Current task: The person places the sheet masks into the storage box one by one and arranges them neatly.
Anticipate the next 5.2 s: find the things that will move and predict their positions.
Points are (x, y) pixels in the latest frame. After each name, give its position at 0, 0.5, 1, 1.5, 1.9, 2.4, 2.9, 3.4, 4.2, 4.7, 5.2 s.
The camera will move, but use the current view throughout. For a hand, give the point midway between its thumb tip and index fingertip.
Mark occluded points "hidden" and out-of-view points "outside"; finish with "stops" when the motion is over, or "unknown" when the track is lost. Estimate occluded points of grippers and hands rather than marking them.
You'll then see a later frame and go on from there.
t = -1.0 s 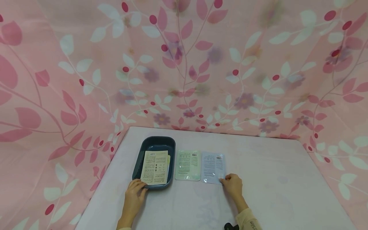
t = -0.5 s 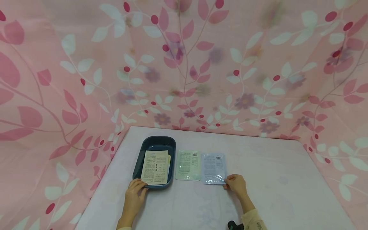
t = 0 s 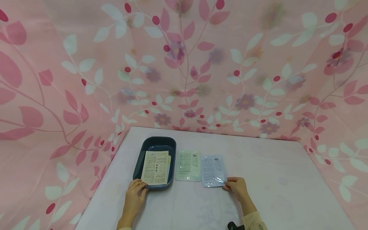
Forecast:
light blue sheet mask packet: (213, 171) (214, 166) (209, 157) (198, 154) (188, 155) (175, 158) (165, 164) (162, 165) (157, 167) stops
right hand: (226, 183) (226, 177) (221, 168) (210, 164) (199, 163) (186, 165) (175, 170) (170, 171) (166, 172) (167, 172) (180, 170)

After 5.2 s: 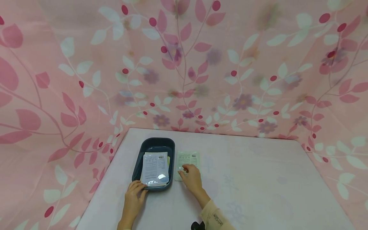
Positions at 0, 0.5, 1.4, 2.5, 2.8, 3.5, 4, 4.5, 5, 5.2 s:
light green sheet mask packet: (187, 164) (187, 164) (187, 164) (187, 167) (185, 167) (188, 162) (185, 158) (174, 154) (162, 162) (159, 164)
right hand: (180, 170) (199, 175) (194, 178) (195, 180) (195, 178) (193, 166) (188, 160) (176, 159) (164, 165) (162, 167)

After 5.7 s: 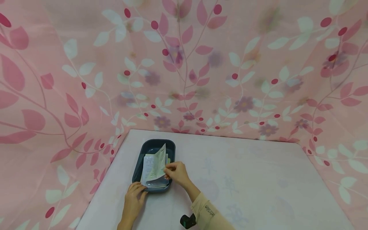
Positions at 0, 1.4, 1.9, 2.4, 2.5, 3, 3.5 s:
right hand: (163, 170) (164, 178) (165, 180) (164, 179) (164, 180) (162, 179) (165, 177)

